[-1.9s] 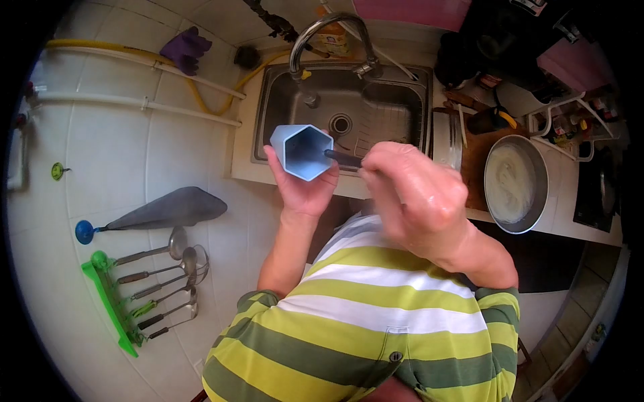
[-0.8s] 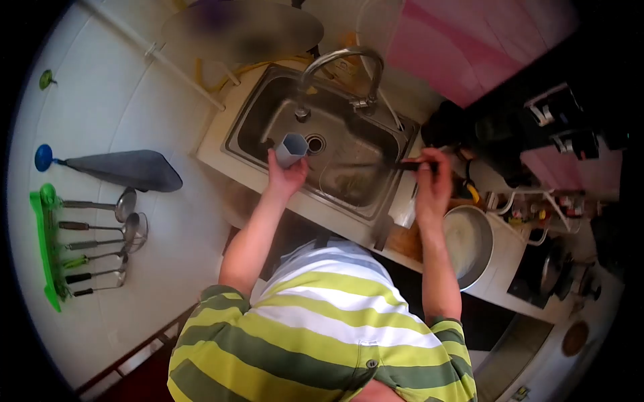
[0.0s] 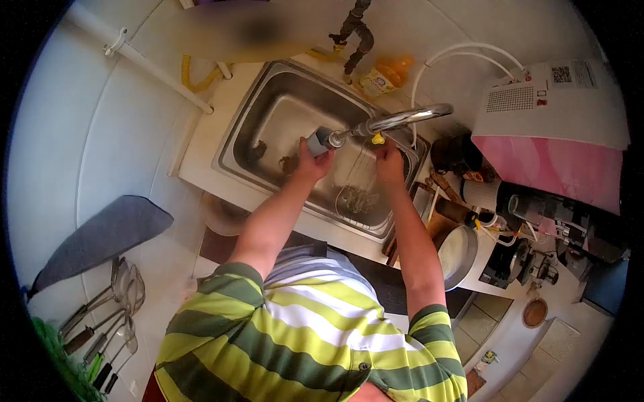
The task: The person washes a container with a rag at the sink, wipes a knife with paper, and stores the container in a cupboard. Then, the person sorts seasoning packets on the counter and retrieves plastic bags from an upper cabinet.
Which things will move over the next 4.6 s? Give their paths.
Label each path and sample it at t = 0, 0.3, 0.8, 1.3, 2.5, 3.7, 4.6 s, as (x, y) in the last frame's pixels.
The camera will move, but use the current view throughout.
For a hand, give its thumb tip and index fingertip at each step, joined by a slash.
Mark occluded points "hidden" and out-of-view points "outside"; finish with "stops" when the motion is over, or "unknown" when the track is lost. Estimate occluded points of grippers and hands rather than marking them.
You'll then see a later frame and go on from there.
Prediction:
light blue hexagonal container: (319, 142) (324, 144) (326, 145) (290, 134) (275, 122) (300, 207) (382, 199)
small black-handled knife: hidden hidden hidden hidden (405, 249) (415, 244) (505, 263)
left hand: (299, 134)/(321, 138) (306, 132)/(328, 137) (310, 132)/(331, 140) (276, 125)/(294, 133) (296, 125)/(268, 107) (249, 188)/(314, 177) (387, 195)/(379, 187)
right hand: (378, 150)/(383, 134) (373, 146)/(376, 136) (372, 143)/(375, 133) (395, 199)/(393, 189) (410, 242)/(409, 231) (420, 238)/(420, 227) (507, 283)/(507, 276)

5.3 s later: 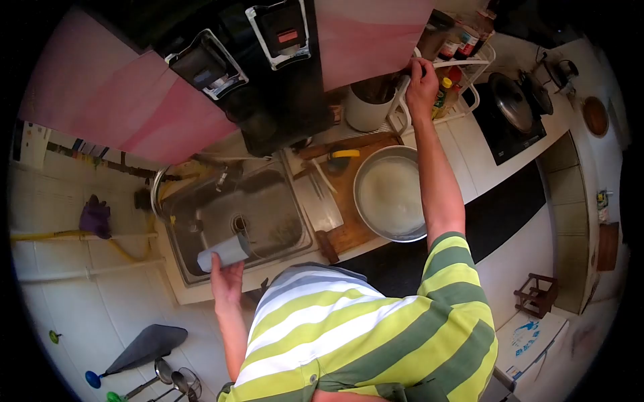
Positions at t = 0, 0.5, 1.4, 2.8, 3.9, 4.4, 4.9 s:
light blue hexagonal container: (223, 253) (227, 254) (189, 260) (198, 243) (191, 234) (207, 261) (206, 257)
beige dish rag: (284, 232) (284, 232) (284, 232) (197, 259) (201, 253) (205, 256) (218, 250)
left hand: (213, 252)/(220, 247) (214, 254)/(223, 249) (184, 257)/(182, 255) (198, 247)/(202, 232) (188, 244)/(185, 227) (204, 255)/(200, 234) (193, 251)/(209, 237)
right hand: (418, 58)/(413, 56) (400, 49)/(397, 40) (288, 238)/(282, 233) (196, 277)/(184, 250) (187, 263)/(186, 227) (186, 244)/(181, 234) (203, 225)/(198, 223)

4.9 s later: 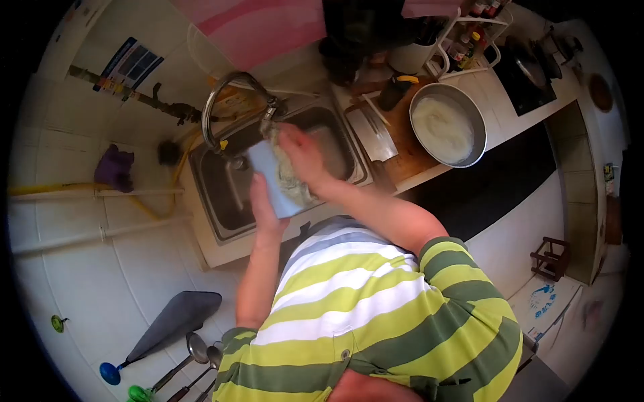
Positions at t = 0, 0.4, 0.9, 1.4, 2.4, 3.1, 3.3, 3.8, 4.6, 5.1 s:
light blue hexagonal container: (273, 179) (269, 159) (258, 169) (265, 171) (266, 174) (241, 175) (234, 172) (260, 190) (259, 239) (260, 232)
beige dish rag: (288, 169) (297, 176) (296, 173) (286, 140) (287, 178) (288, 186) (300, 168) (299, 165) (379, 150) (364, 106)
left hand: (258, 170)/(275, 156) (254, 165)/(264, 153) (238, 159)/(253, 150) (238, 165)/(265, 149) (241, 166)/(268, 158) (209, 173)/(228, 155) (203, 174)/(230, 152) (229, 178)/(265, 155) (236, 230)/(248, 224) unknown
right hand: (279, 133)/(269, 134) (288, 149)/(288, 132) (297, 136)/(289, 130) (292, 123)/(282, 111) (302, 189)/(287, 183) (315, 207)/(297, 191) (324, 172)/(320, 162) (303, 151)/(277, 158) (379, 156)/(378, 142) (366, 116)/(366, 114)

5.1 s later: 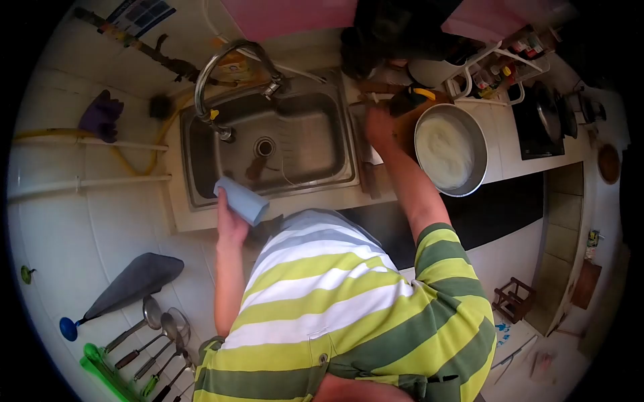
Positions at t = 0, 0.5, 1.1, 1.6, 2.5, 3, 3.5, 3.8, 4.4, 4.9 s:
light blue hexagonal container: (232, 211) (235, 203) (222, 198) (195, 229) (207, 217) (246, 201) (341, 244) (412, 280) (481, 288) (427, 306)
beige dish rag: (370, 106) (372, 148) (339, 186) (280, 191) (302, 191) (369, 150) (368, 148) (368, 148) (368, 148) hidden
right hand: (370, 116)/(370, 115) (377, 152)/(378, 140) (341, 182)/(341, 177) (268, 192)/(270, 188) (308, 198)/(294, 185) (367, 164)/(376, 144) (371, 251)/(359, 241) (401, 294)/(422, 271) (474, 290)/(486, 289) (428, 299)/(424, 301)

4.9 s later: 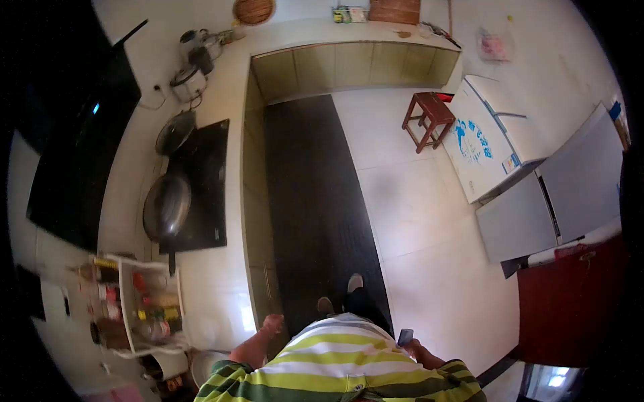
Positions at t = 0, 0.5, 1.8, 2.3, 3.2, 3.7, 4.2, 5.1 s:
light blue hexagonal container: (406, 339) (393, 233) (328, 57) (322, 39) (335, 19) (334, 15) (359, 11) (370, 2)
left hand: (285, 314)/(284, 319) (295, 237)/(293, 237) (333, 58)/(327, 56) (330, 41)/(320, 40) (339, 20)/(336, 20) (338, 16)/(335, 15) (364, 13)/(357, 12) (375, 4)/(368, 1)
right hand: (396, 341)/(399, 342) (384, 232)/(399, 230) (350, 70)/(345, 75) (334, 41)/(331, 44) (340, 23)/(338, 26) outside outside outside

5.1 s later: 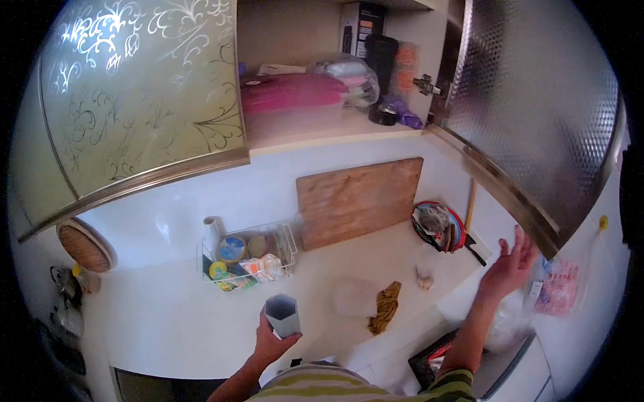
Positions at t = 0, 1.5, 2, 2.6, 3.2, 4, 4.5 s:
light blue hexagonal container: (283, 317) outside outside hidden hidden hidden hidden
olive patterned cabinet door: (528, 106) (545, 66) (545, 66) (545, 66) (545, 66) (545, 66) (510, 158)
left hand: (300, 332)/(276, 303) (265, 358)/(256, 338) (261, 366)/(249, 355) (265, 366)/(259, 352) (270, 374)/(272, 359) (335, 364)/(338, 346) (520, 265)/(522, 244)
right hand: (519, 240)/(525, 232) outside outside (341, 72)/(347, 42) outside (382, 390)/(384, 388) (420, 374)/(421, 371)

